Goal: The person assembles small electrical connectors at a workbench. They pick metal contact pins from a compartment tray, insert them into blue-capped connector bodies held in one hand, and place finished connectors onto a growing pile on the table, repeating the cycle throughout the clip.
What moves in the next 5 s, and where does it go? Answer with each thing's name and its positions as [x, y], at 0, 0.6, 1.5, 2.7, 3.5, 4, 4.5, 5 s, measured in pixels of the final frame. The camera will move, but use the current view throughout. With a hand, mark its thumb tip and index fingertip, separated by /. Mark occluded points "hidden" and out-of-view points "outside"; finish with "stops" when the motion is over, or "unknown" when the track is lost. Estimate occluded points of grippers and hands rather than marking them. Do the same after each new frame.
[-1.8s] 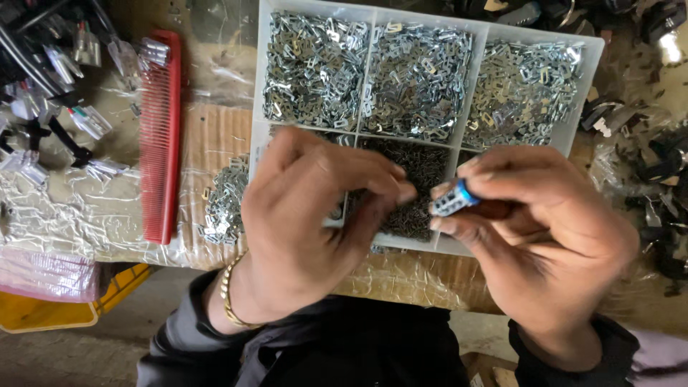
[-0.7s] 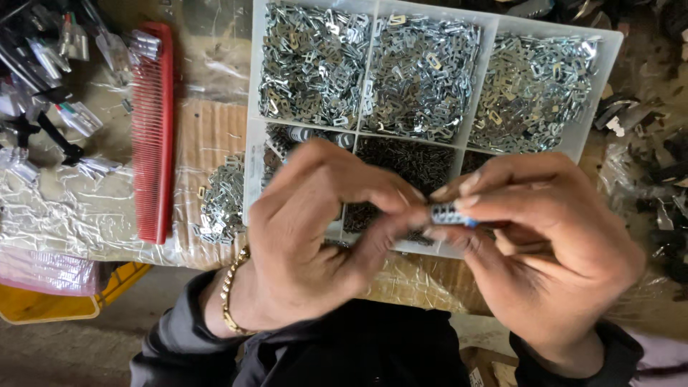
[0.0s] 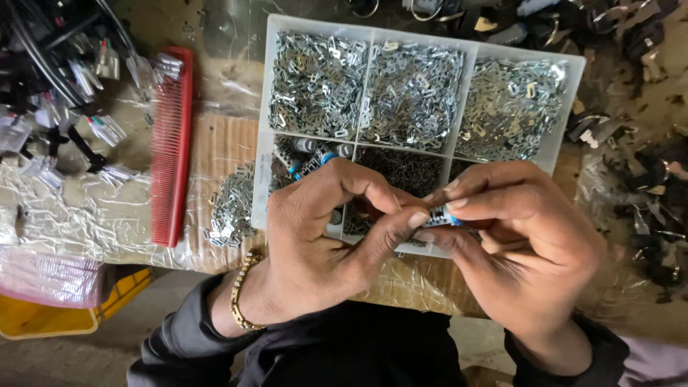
grey lock cylinder with blue cap: [442, 216] [428, 213] [436, 234] [469, 318] [444, 321] [490, 329] [562, 292] [442, 361]
left hand: [416, 217]/[387, 208] [398, 211]/[375, 219] [402, 232]/[384, 224] outside [681, 194]/outside [347, 327]/[347, 318] [431, 327]/[450, 308] [223, 309]/[224, 300]
right hand: [439, 218]/[460, 199] [420, 214]/[444, 205] [436, 241]/[450, 219] [467, 329]/[483, 312] [437, 332]/[461, 314] [478, 343]/[509, 327] [542, 310]/[586, 297] [444, 377]/[457, 347]

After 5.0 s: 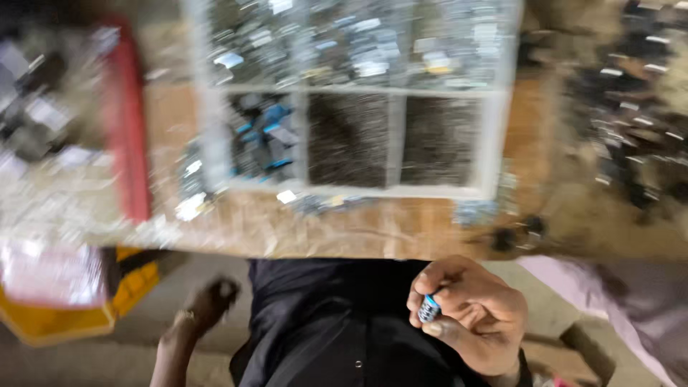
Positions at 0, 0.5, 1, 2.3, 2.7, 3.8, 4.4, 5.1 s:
grey lock cylinder with blue cap: [429, 309] [352, 292] [351, 299] [409, 292] [385, 327] [430, 310] [381, 315] [354, 302]
left hand: [224, 295]/[224, 286] [252, 238]/[216, 195] [262, 230]/[234, 191] [395, 292]/[394, 281] [378, 324]/[375, 303] [380, 272]/[384, 265] [359, 323]/[368, 304] [252, 214]/[243, 203]
right hand: [433, 324]/[441, 293] [352, 305]/[354, 272] [349, 314]/[351, 278] [406, 303]/[414, 270] [395, 326]/[387, 303] [428, 324]/[440, 293] [383, 314]/[381, 294] [351, 309]/[355, 277]

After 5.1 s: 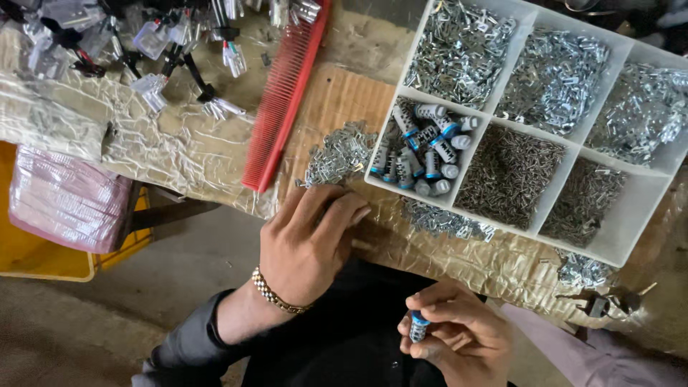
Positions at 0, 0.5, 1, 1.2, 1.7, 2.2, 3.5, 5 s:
grey lock cylinder with blue cap: [418, 327] [422, 318] [430, 311] [427, 310] [451, 316] [451, 321] [488, 345] [473, 331]
left hand: [353, 214]/[353, 201] [346, 211]/[351, 197] [348, 242]/[351, 201] [354, 253]/[347, 201] [395, 297]/[405, 293] [452, 330]/[464, 321] [458, 306]/[485, 297] [406, 287]/[427, 261]
right hand: [412, 332]/[426, 302] [417, 326]/[429, 295] [430, 325]/[443, 295] [423, 328]/[437, 300] [448, 331]/[463, 300] [454, 339]/[460, 314] [482, 362]/[501, 331] [463, 349]/[487, 316]

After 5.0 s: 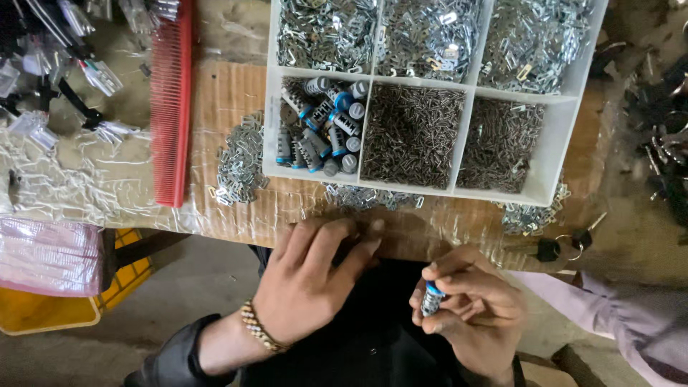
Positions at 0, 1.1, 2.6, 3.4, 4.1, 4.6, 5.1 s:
grey lock cylinder with blue cap: [432, 299] [491, 315] [562, 300] [375, 289] [404, 330] [392, 313] [376, 324]
pair of black-headed keys on a ring: [565, 246] [565, 246] [576, 240] [291, 268] [339, 335] [345, 328] hidden
left hand: [359, 269]/[371, 238] [489, 252]/[519, 214] [538, 265]/[605, 242] [333, 283]/[317, 273] [388, 335]/[363, 319] [375, 333]/[369, 321] [354, 345]/[355, 333]
right hand: [427, 318]/[443, 280] [486, 330]/[505, 299] [566, 299]/[583, 291] [385, 288]/[390, 280] [403, 328]/[411, 311] [404, 319]/[406, 316] [387, 323]/[392, 317]

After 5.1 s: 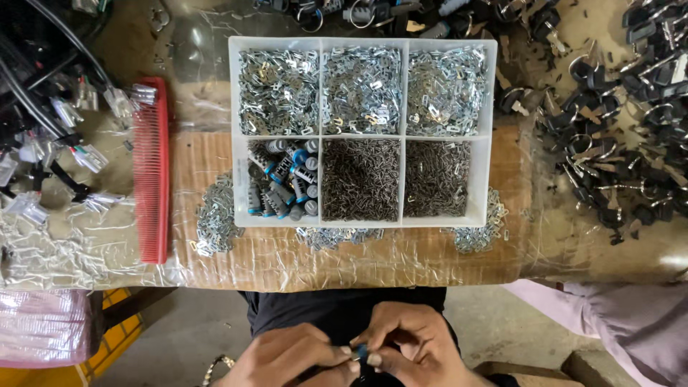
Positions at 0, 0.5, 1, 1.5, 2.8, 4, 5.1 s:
grey lock cylinder with blue cap: hidden hidden hidden [405, 167] [406, 166] [400, 177] [401, 184]
left hand: [339, 376]/[338, 364] [291, 209]/[291, 190] [279, 170]/[281, 148] [362, 185]/[353, 174] [358, 185]/[365, 160] [372, 190]/[368, 179] [377, 187]/[346, 169]
right hand: [372, 351]/[375, 344] [415, 340]/[415, 285] [379, 170]/[377, 146] [418, 161]/[412, 139] [404, 186]/[417, 148] [406, 195]/[415, 164] [404, 197]/[416, 169]

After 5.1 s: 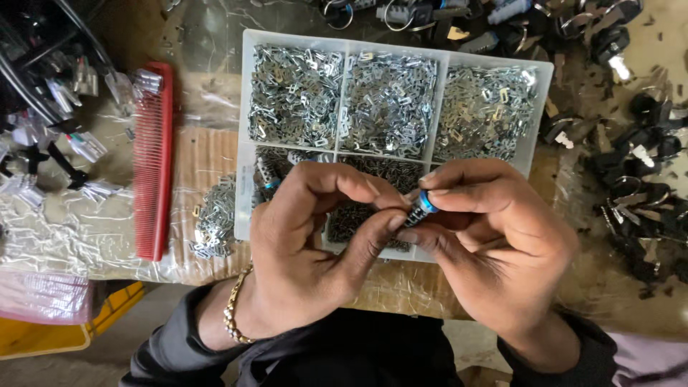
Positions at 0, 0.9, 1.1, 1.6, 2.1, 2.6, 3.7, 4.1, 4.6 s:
grey lock cylinder with blue cap: [420, 209] [411, 211] [432, 188] [421, 200] [408, 214] [429, 189] [404, 214] [431, 193] [431, 196]
left hand: [395, 214]/[363, 191] [395, 215]/[374, 204] [392, 196]/[386, 184] [395, 221]/[393, 208] [384, 226]/[371, 213] [385, 200]/[376, 190] [399, 234]/[385, 217] [389, 201]/[379, 194] [393, 206]/[384, 195]
right hand: [421, 223]/[440, 195] [417, 214]/[428, 194] [426, 209]/[450, 170] [424, 213]/[441, 180] [424, 220]/[426, 206] [427, 206]/[446, 173] [412, 223]/[417, 207] [425, 213]/[449, 178] [427, 213]/[447, 178]

